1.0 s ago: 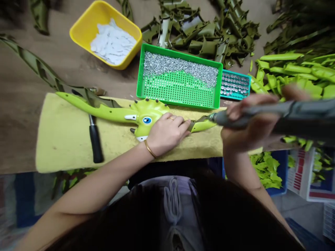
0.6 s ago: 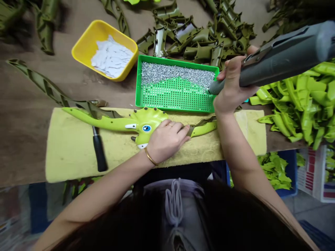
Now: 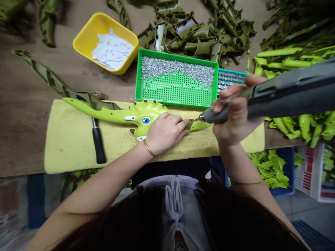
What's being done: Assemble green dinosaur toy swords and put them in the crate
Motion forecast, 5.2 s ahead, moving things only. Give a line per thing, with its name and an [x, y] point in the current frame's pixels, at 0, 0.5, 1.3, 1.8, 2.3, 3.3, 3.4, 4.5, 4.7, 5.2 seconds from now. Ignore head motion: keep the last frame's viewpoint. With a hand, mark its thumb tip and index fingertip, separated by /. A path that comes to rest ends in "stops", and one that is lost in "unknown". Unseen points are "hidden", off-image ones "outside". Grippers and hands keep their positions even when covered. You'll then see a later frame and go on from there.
green dinosaur toy sword: [147, 119] [147, 119] [150, 119] [152, 118] [151, 120] [159, 119] stops
gray electric screwdriver: [275, 96] [263, 99] [287, 42] [229, 136] [231, 139] [228, 77] [218, 82] [225, 32] [225, 36] [194, 131]
left hand: [189, 130]/[187, 121] [189, 130]/[186, 121] [148, 129]/[138, 127] [151, 131]/[140, 128] [149, 131]/[141, 129] [156, 130]/[147, 129] [155, 130]/[147, 128] [155, 130]/[148, 129] [155, 131]/[148, 129] [151, 127]/[148, 130]
right hand: [241, 98]/[258, 74] [221, 104]/[235, 78] [253, 40]/[262, 31] [186, 147]/[200, 111] [176, 143]/[188, 107] [213, 67]/[224, 39] [195, 83]/[208, 54] [193, 37]/[208, 16] [188, 41]/[203, 25] unknown

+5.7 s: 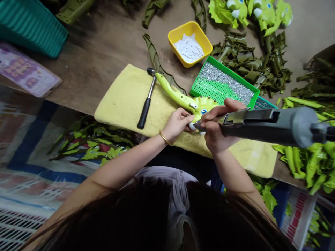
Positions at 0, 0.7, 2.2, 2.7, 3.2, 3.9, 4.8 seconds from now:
green dinosaur toy sword: [202, 109] [205, 117] [204, 115] [213, 118] [213, 117] [200, 116] [212, 119]
gray electric screwdriver: [264, 125] [290, 68] [281, 111] [281, 64] [274, 64] [266, 84] [267, 55]
left hand: [197, 116]/[190, 117] [199, 132]/[191, 120] [192, 99]/[182, 100] [193, 99]/[184, 100] [194, 99]/[184, 100] [193, 98]/[186, 100] [183, 90]/[175, 90]
right hand: [203, 126]/[227, 103] [264, 63]/[265, 56] [219, 110]/[235, 93] [252, 57]/[259, 53] [251, 56]/[252, 57] [202, 92]/[218, 72] [244, 49]/[247, 51]

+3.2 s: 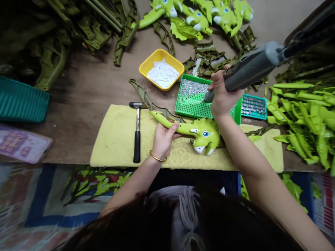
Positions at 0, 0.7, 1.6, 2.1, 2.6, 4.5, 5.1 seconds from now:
green dinosaur toy sword: [204, 134] [191, 136] [204, 135] [187, 135] [185, 134] [52, 169] [78, 144]
gray electric screwdriver: [246, 72] [240, 107] [236, 68] [202, 71] [198, 71] [238, 54] [238, 54]
left hand: [180, 122]/[172, 122] [179, 123]/[173, 122] [167, 117]/[160, 116] [172, 120]/[164, 120] [170, 120]/[161, 120] [57, 197]/[34, 194] [72, 172]/[83, 169]
right hand: [220, 74]/[223, 70] [181, 128]/[191, 102] [210, 72]/[216, 67] [147, 91]/[156, 71] [151, 94]/[156, 83] [162, 77]/[161, 71] [157, 75]/[154, 74]

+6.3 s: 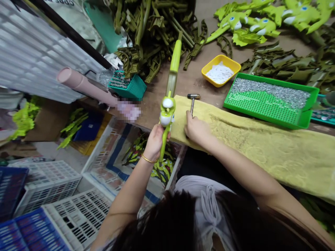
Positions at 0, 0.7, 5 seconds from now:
green dinosaur toy sword: [167, 112] [162, 148] hidden
small black-handled hammer: [191, 113] [206, 131] [195, 119]
left hand: [162, 123]/[164, 130] [159, 158]/[154, 155] unknown
right hand: [188, 124]/[190, 112] [212, 145]/[208, 132] outside

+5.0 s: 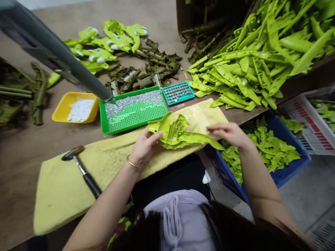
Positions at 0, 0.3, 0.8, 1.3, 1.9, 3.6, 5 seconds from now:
lime green dinosaur half shell: [178, 134] [165, 127] [155, 126] [157, 125] [157, 125] [162, 135] [165, 136]
olive green lattice blade: hidden hidden hidden hidden hidden [61, 90] [117, 166]
right hand: [212, 130]/[210, 127] [188, 93]/[188, 94] [164, 121]/[162, 118] [172, 100]/[173, 102] [169, 114]/[169, 108] [156, 147]/[163, 132] [142, 153]/[142, 150]

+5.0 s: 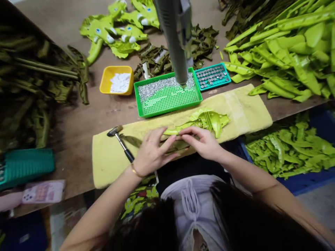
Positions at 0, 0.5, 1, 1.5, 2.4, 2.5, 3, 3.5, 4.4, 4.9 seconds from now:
lime green dinosaur half shell: [205, 122] [202, 119] [203, 122] [198, 126] [198, 127] [198, 128] [201, 121] [197, 127] [191, 122] [198, 117]
olive green lattice blade: [160, 145] [148, 132] [156, 126] [155, 138] [143, 135] [147, 136] [153, 136] [156, 132] [156, 127] [156, 128]
left hand: [174, 150]/[180, 138] [182, 129]/[179, 118] [187, 132]/[189, 121] [189, 135]/[191, 124] [190, 132]/[192, 122] [190, 132]/[193, 122] [189, 133]/[191, 123] [186, 134]/[188, 125] [180, 139]/[180, 133] [197, 130]/[197, 130]
right hand: [184, 136]/[180, 134] [197, 130]/[198, 130] [202, 133]/[201, 133] [198, 128]/[194, 123] [198, 127]/[196, 122] [197, 130]/[195, 123] [197, 145]/[197, 142] [195, 129]/[193, 122] [192, 123]/[189, 116] [205, 135]/[205, 126]

